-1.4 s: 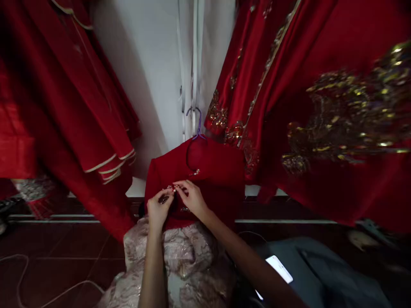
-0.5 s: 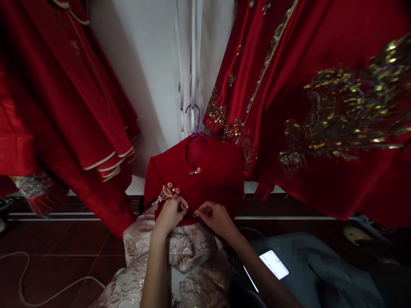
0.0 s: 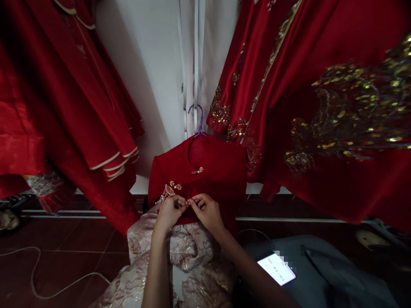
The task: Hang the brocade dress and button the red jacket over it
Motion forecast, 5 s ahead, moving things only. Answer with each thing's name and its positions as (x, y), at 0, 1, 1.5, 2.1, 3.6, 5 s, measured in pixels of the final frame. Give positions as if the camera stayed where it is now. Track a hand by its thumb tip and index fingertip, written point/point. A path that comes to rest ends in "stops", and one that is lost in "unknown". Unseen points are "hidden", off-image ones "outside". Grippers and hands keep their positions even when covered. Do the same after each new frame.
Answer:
left hand: (186, 206)/(187, 204) (186, 211)/(183, 205) (191, 209)/(186, 205) (189, 209)/(187, 206) (192, 206)/(188, 207) (179, 189)/(178, 190)
right hand: (194, 202)/(193, 201) (201, 207)/(201, 204) (201, 212)/(198, 213) (197, 209)/(196, 204) (197, 207)/(195, 204) (201, 207)/(198, 206)

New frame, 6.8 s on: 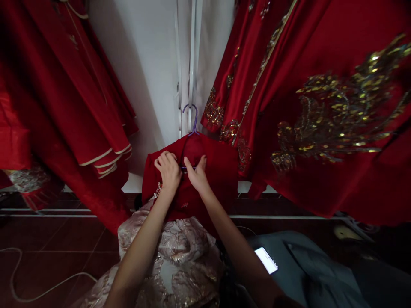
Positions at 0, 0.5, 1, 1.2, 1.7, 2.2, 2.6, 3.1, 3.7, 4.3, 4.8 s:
red jacket with jeweled clasps: (191, 190) (165, 180) (149, 206) stops
pale pink brocade dress: (170, 261) (170, 261) (180, 237) (181, 238) stops
left hand: (175, 164)/(174, 158) (145, 157)/(148, 153) (152, 171)/(151, 160) (164, 154)/(166, 158) (148, 177)/(148, 181) (200, 178)/(202, 174) (197, 182)/(200, 179) (202, 184)/(205, 181) (154, 173)/(154, 173) (151, 166)/(152, 166) (150, 169)/(151, 169)
right hand: (188, 158)/(200, 154) (219, 159)/(226, 160) (233, 153)/(229, 154) (232, 153)/(230, 154) (242, 178)/(241, 180) (242, 153)/(240, 153) (255, 156)/(253, 156) (249, 149)/(246, 149) (234, 144)/(231, 145) stops

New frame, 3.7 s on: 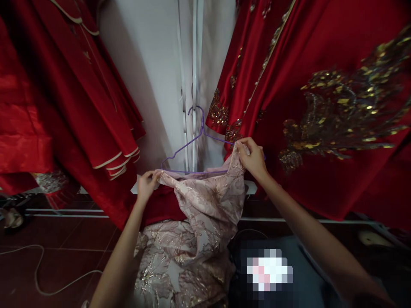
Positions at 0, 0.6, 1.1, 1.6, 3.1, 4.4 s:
red jacket with jeweled clasps: (161, 206) (161, 206) (161, 206) (161, 206) (162, 188) (188, 163)
pale pink brocade dress: (191, 238) (191, 238) (190, 238) (190, 239) (179, 256) (179, 256)
left hand: (161, 174)/(161, 174) (158, 168)/(159, 167) (157, 170)/(157, 171) (161, 159)/(166, 159) (179, 153)/(176, 161) (174, 154)/(174, 157)
right hand: (238, 144)/(236, 146) (239, 144)/(238, 146) (239, 144)/(238, 146) (234, 150)/(233, 152) (212, 158)/(217, 155) (262, 154)/(258, 146)

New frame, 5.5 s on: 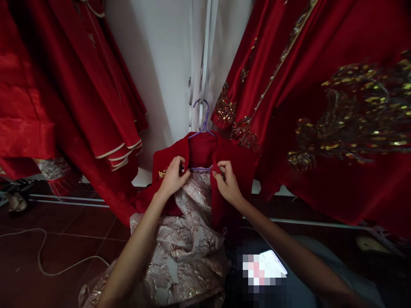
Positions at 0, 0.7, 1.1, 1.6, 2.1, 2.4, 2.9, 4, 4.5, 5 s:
red jacket with jeweled clasps: (204, 163) (204, 172) (204, 173) (206, 177) stops
left hand: (187, 169)/(186, 164) (197, 183)/(197, 180) (203, 182)/(203, 181) (205, 178)/(205, 180) (184, 187)/(189, 180) (187, 196)/(180, 183) (187, 188)/(176, 179) (183, 184)/(178, 179) stops
right hand: (215, 172)/(218, 169) (205, 181)/(204, 176) (207, 178)/(203, 173) (207, 177)/(204, 166) (217, 197)/(220, 185) (237, 193)/(241, 186) (189, 184)/(186, 176) stops

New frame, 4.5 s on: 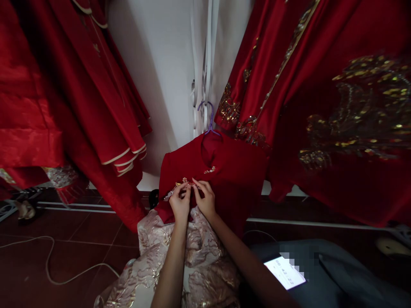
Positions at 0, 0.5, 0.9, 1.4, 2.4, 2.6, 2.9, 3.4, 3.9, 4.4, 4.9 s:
left hand: (190, 188)/(188, 184) (190, 188)/(187, 183) (190, 188)/(187, 183) (189, 189)/(187, 183) (190, 213)/(191, 208) (192, 200)/(192, 198) (195, 200)/(196, 196) (194, 204)/(194, 200) (194, 205)/(195, 201) (187, 203)/(188, 197) (195, 209)/(196, 204)
right hand: (197, 188)/(193, 179) (197, 189)/(194, 180) (196, 189)/(192, 181) (194, 186)/(191, 179) (206, 216)/(207, 212) (207, 208)/(209, 207) (203, 193)/(205, 193) (199, 201)/(197, 199) (199, 201)/(197, 200) (206, 201)/(206, 198) (207, 202)/(206, 200)

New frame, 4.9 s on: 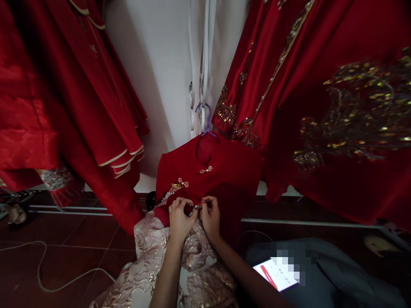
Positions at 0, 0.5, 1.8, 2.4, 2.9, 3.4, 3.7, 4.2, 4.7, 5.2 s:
red jacket with jeweled clasps: (208, 181) (208, 182) (208, 182) (208, 182) (208, 182) (208, 182) (209, 182) (210, 184) (209, 184) (209, 159)
left hand: (193, 210)/(194, 205) (196, 210)/(195, 206) (198, 209)/(200, 207) (186, 184)/(186, 184) (185, 182)/(185, 181) (184, 183)/(184, 182) (187, 175)/(200, 180) (210, 172)/(212, 171) (202, 166)/(205, 161) (175, 163)/(174, 150)
right hand: (205, 203)/(204, 201) (204, 209)/(202, 204) (206, 209)/(203, 206) (206, 210)/(203, 206) (205, 210)/(202, 207) (205, 210)/(202, 207) (206, 210)/(203, 208) (207, 212)/(205, 211) (213, 157)/(209, 149) (229, 155)/(237, 159)

